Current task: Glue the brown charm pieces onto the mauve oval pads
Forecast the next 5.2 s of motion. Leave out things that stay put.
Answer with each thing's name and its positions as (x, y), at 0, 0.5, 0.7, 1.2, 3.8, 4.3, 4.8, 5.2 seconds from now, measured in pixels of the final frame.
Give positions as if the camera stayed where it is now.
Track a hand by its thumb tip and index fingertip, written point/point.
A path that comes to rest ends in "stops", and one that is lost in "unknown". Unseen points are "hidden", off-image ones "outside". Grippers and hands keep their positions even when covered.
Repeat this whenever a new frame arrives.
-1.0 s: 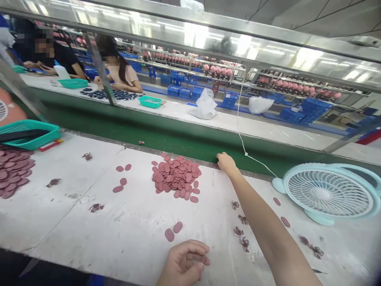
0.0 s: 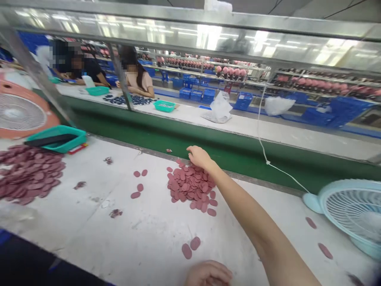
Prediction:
brown charm piece: (169, 150) (209, 192) (227, 211) (279, 267) outside stops
right hand: (186, 158)/(186, 152) (174, 159)/(176, 154) (199, 166)/(197, 161) (269, 273)/(261, 251) unknown

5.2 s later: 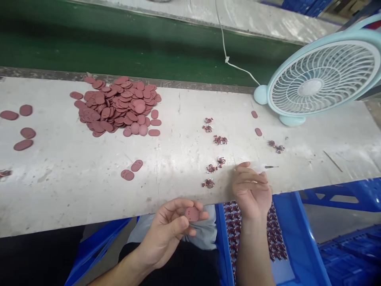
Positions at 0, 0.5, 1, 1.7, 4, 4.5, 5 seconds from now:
mauve oval pad: (192, 214) (180, 209) (182, 211) (192, 217) hidden hidden hidden
mauve oval pad: (127, 175) (127, 175) (127, 175) (127, 175) hidden hidden (173, 213)
brown charm piece: (208, 184) (206, 183) (215, 215) (199, 215) (264, 281) (263, 278) hidden
left hand: (190, 217)/(193, 205) (176, 212)/(180, 199) (178, 216)/(181, 202) (190, 229)/(187, 215) unknown
right hand: (261, 167)/(252, 162) (215, 190)/(203, 180) (215, 217)/(215, 206) (197, 221)/(196, 218) (266, 282)/(269, 284) (262, 277)/(265, 278) (292, 222)/(268, 218)

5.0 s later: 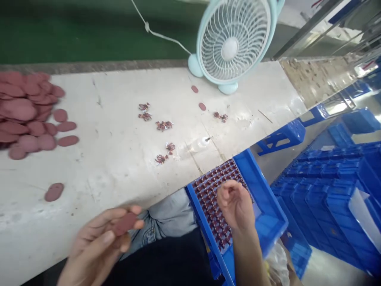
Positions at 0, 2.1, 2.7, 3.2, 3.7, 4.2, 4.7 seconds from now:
mauve oval pad: (124, 224) (137, 214) (134, 216) (123, 212) (122, 211) (125, 215) (124, 216)
clear plastic glue bottle: (196, 146) hidden (191, 152) (177, 152) stops
brown charm piece: (161, 159) (161, 159) (161, 159) (161, 159) (154, 181) (145, 212) (141, 207)
left hand: (115, 226)/(118, 214) (139, 214)/(145, 200) (134, 218)/(141, 202) (120, 214)/(128, 200) (121, 211)/(129, 197) (127, 222)/(128, 205) (126, 223)/(123, 217)

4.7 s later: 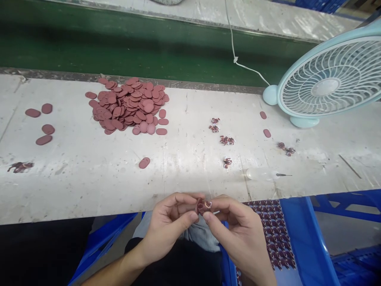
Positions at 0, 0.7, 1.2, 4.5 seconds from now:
mauve oval pad: (144, 163) (144, 163) (144, 163) (164, 187)
left hand: (197, 213)/(196, 206) (197, 211)/(199, 214) (199, 213)/(201, 217) (172, 188)/(168, 184)
right hand: (205, 214)/(204, 208) (207, 217)/(207, 208) (210, 219)/(209, 211) (308, 234)/(277, 226)

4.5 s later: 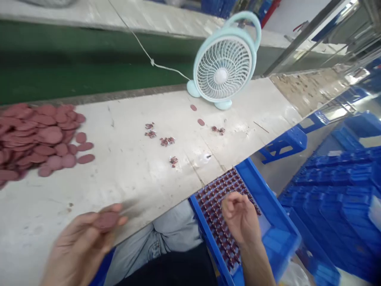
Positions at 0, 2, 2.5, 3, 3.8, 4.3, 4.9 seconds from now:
mauve oval pad: (107, 220) (132, 224) (125, 223) (119, 227) (121, 226) (109, 226) (114, 227)
clear plastic glue bottle: (200, 160) hidden (197, 158) (191, 158) stops
brown charm piece: (174, 161) (174, 161) (174, 161) (172, 163) (168, 166) (152, 215) (149, 213)
left hand: (101, 221)/(98, 218) (142, 228)/(143, 212) (134, 225)/(136, 211) (124, 227)/(128, 213) (126, 226)/(130, 213) (120, 232)/(113, 222) (124, 234)/(118, 223)

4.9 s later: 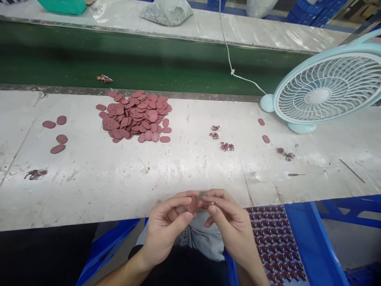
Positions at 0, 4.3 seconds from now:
brown charm piece: (104, 79) (197, 86)
left hand: (190, 212)/(190, 202) (185, 194)/(190, 195)
right hand: (210, 208)/(204, 200) (196, 95)/(199, 91)

